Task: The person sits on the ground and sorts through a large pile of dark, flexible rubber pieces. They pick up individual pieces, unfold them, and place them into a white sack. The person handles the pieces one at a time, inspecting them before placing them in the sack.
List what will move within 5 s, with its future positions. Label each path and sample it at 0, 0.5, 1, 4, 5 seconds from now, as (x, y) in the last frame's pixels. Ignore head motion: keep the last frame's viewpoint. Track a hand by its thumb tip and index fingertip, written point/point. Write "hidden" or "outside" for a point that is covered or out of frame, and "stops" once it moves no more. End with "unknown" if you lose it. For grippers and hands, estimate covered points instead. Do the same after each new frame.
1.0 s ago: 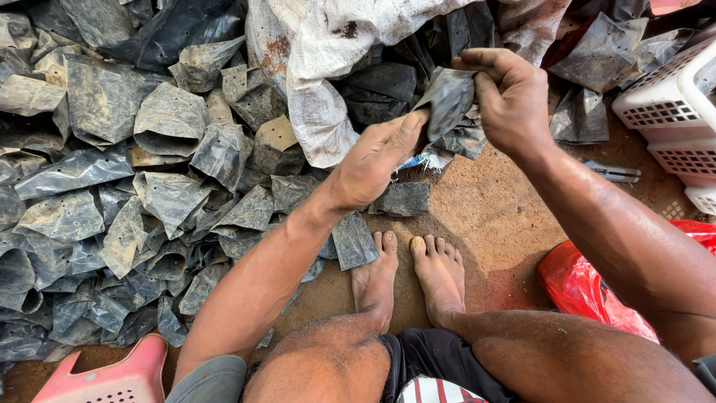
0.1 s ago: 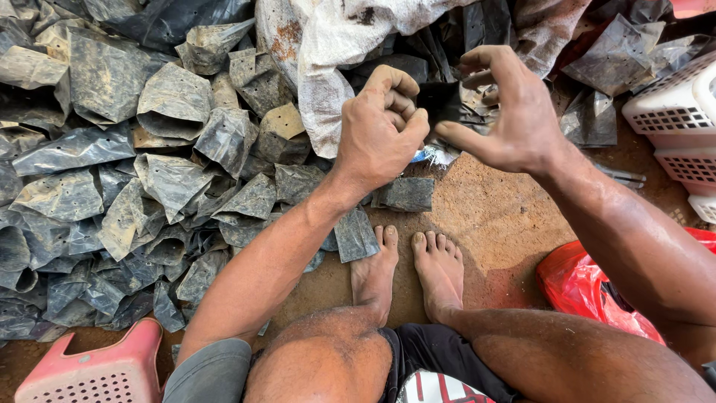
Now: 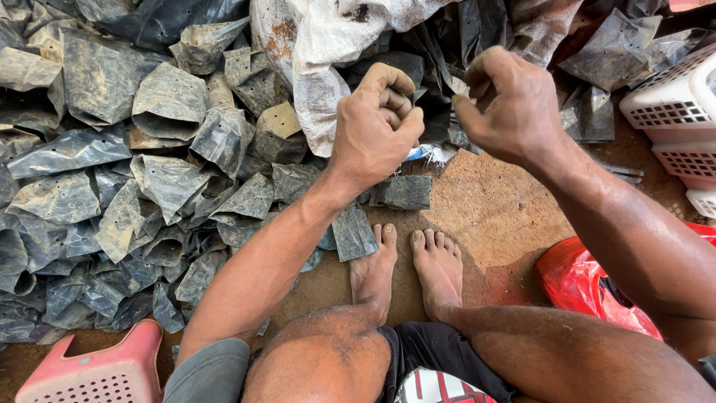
dusty dark rubber pouch: (439, 106) (445, 92) (437, 111) hidden hidden
bunch of crumpled gray rubber pieces: (601, 76) (601, 76) (601, 76) (601, 76) (557, 103)
left hand: (416, 110)/(408, 90) (415, 118)/(411, 91) (421, 117)/(418, 89) outside outside
right hand: (460, 99)/(478, 76) (493, 91)/(486, 87) (478, 98)/(481, 93) outside (570, 77)/(623, 20)

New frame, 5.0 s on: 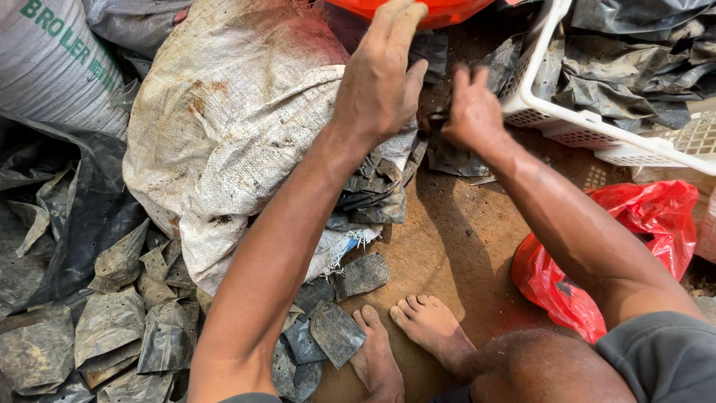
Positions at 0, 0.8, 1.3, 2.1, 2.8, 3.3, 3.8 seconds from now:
white woven sack: (257, 146) (257, 146) (257, 146) (257, 146) (257, 146) (277, 152) (254, 140)
bunch of crumpled gray rubber pieces: (456, 140) (457, 176) (473, 144) (471, 112) (454, 115) hidden hidden
flat dark rubber scrap: (428, 54) (428, 54) (444, 36) hidden hidden hidden hidden
left hand: (425, 60)/(421, 4) (446, 113)/(446, 108) (427, 107)/(430, 84) unknown
right hand: (450, 129)/(466, 70) (469, 154)/(465, 116) (467, 118)/(476, 103) (474, 99)/(478, 102) (470, 115)/(479, 118) (518, 149)/(516, 118) (310, 197)/(269, 144)

